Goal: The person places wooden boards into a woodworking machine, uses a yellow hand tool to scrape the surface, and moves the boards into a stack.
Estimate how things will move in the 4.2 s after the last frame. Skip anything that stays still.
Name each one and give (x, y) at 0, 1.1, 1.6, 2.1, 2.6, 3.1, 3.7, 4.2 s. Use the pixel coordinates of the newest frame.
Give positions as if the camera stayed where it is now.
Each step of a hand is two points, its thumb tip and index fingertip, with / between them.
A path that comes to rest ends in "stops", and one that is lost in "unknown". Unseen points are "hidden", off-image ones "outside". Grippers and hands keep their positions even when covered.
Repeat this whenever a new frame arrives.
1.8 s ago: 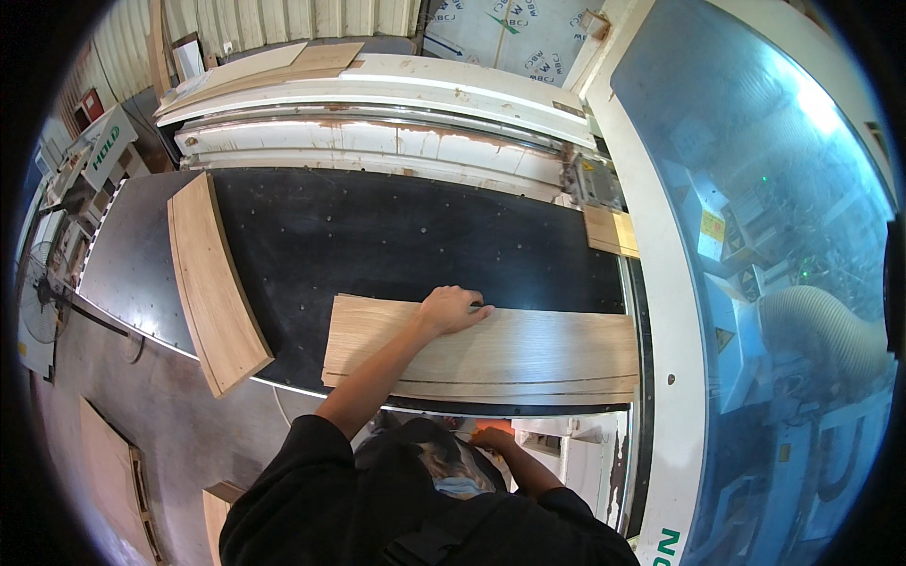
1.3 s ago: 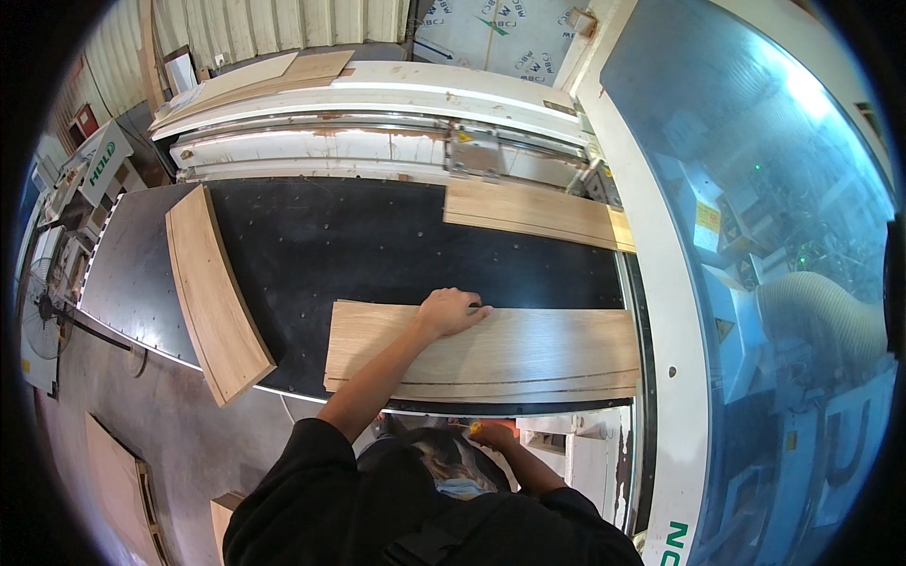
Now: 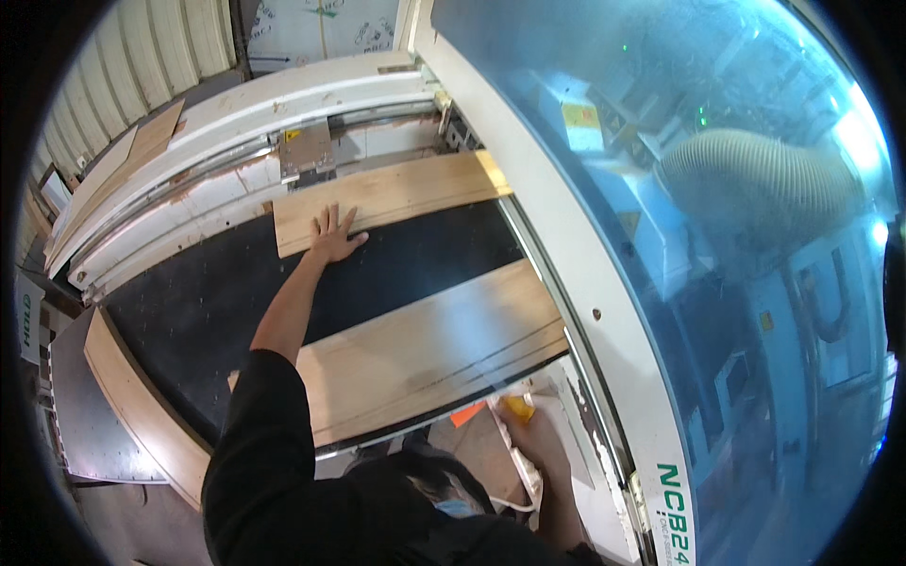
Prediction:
grooved light wooden board: (392, 194) (300, 269) (301, 267) (296, 275) (265, 348) (186, 379) (145, 431) (138, 411)
yellow-handled hand tool: (518, 408) (584, 419) hidden hidden hidden hidden hidden (581, 437)
left hand: (366, 238)/(353, 209) (230, 338)/(224, 309) (243, 347)/(221, 321) (222, 334)/(216, 324) (161, 393)/(167, 400) (174, 409)/(151, 402) (171, 447)/(152, 454) (154, 427)/(137, 432)
right hand: (500, 409)/(512, 419) (586, 410)/(598, 405) (439, 235)/(448, 215) (436, 218)/(451, 206) (434, 250)/(441, 255) (326, 313)/(330, 304) (293, 459)/(285, 454) (372, 410)/(367, 384)

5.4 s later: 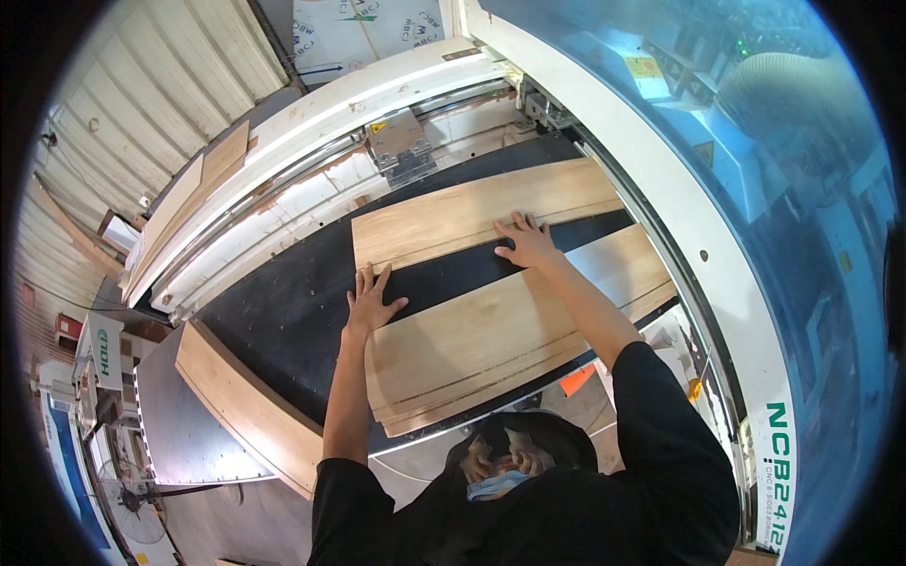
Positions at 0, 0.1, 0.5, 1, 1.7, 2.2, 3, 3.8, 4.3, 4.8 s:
grooved light wooden board: (488, 209) (489, 199) (485, 168) (494, 153) (478, 162) (464, 167) (452, 166) (468, 152) (553, 139) (584, 148)
left hand: (407, 301)/(390, 268) (409, 291)/(393, 258) (402, 253)/(375, 232) (410, 227)/(390, 211) (422, 231)/(394, 210) (425, 229)/(397, 210) (425, 228)/(395, 209) (423, 230)/(396, 211) (439, 243)/(420, 225) (436, 305)/(425, 315)
right hand: (497, 251)/(497, 224) (500, 237)/(501, 211) (508, 196)/(512, 174) (521, 184)/(554, 163) (523, 186)/(555, 162) (525, 186)/(557, 161) (526, 186)/(556, 160) (524, 186)/(556, 165) (525, 180)/(551, 164) (532, 264)/(547, 271)

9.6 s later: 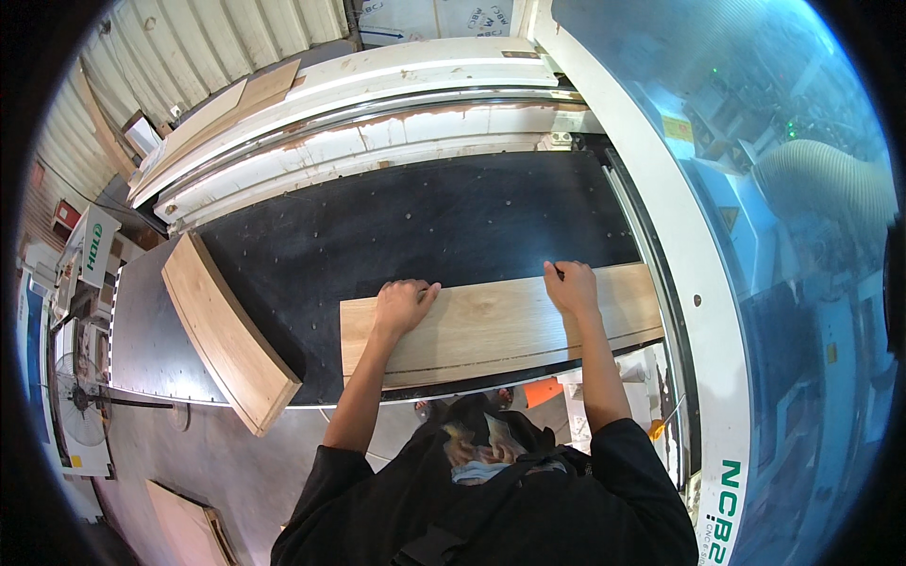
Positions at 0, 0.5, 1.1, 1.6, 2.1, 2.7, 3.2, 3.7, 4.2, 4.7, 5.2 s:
right hand: (548, 264)/(558, 279) (548, 265)/(559, 281) (547, 265)/(559, 280) (547, 264)/(558, 280) (547, 265)/(558, 279) (548, 264)/(558, 281) (547, 264)/(558, 279) (547, 265)/(557, 278) (568, 281)/(569, 288) (550, 376)/(547, 377) (652, 419)/(673, 422)

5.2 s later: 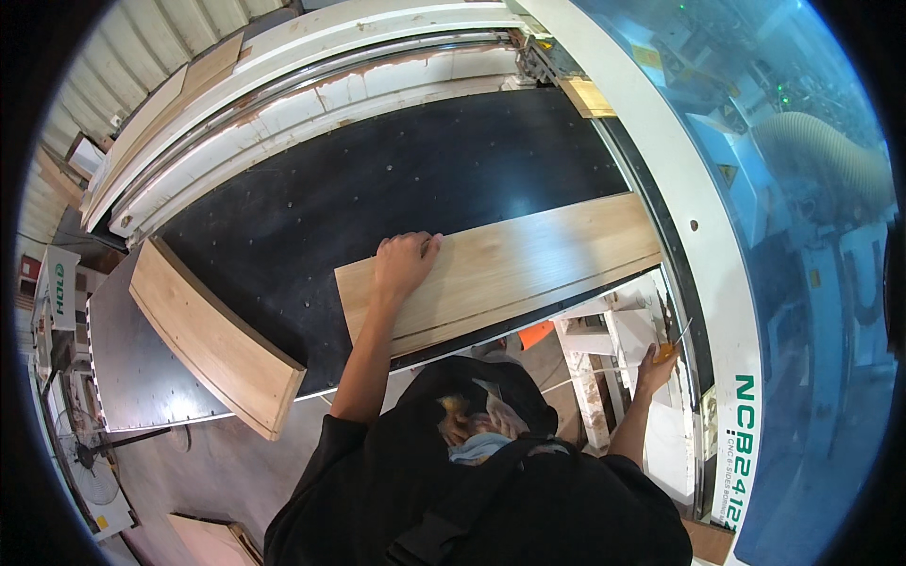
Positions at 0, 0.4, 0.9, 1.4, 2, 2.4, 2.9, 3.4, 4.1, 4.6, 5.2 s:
grooved light wooden board: (590, 98) (590, 98) (590, 98) (590, 98) (590, 98) (590, 98) (590, 98) (539, 98) (481, 149) (428, 175) (334, 310)
yellow-handled hand tool: (665, 351) (685, 330) (531, 322) (551, 293) (544, 287) (645, 264) (573, 313) (667, 347) (669, 345) hidden hidden
left hand: (438, 238)/(428, 242) (439, 237)/(430, 243) (425, 235)/(418, 241) (419, 233)/(412, 244) (418, 231)/(412, 242) (417, 234)/(410, 245) (447, 188)/(439, 166) (475, 137)/(464, 113) (330, 228)/(300, 206) (336, 214)/(321, 212) (233, 323)/(226, 337)
right hand: (655, 342)/(675, 342) (679, 318)/(681, 310) (520, 330)/(524, 325) (536, 305)/(539, 302) (532, 296)/(535, 292) (629, 264)/(633, 280) (565, 321)/(560, 322) (661, 343)/(669, 339) (587, 199)/(593, 186) (557, 136)/(569, 131) (531, 176)/(527, 176)

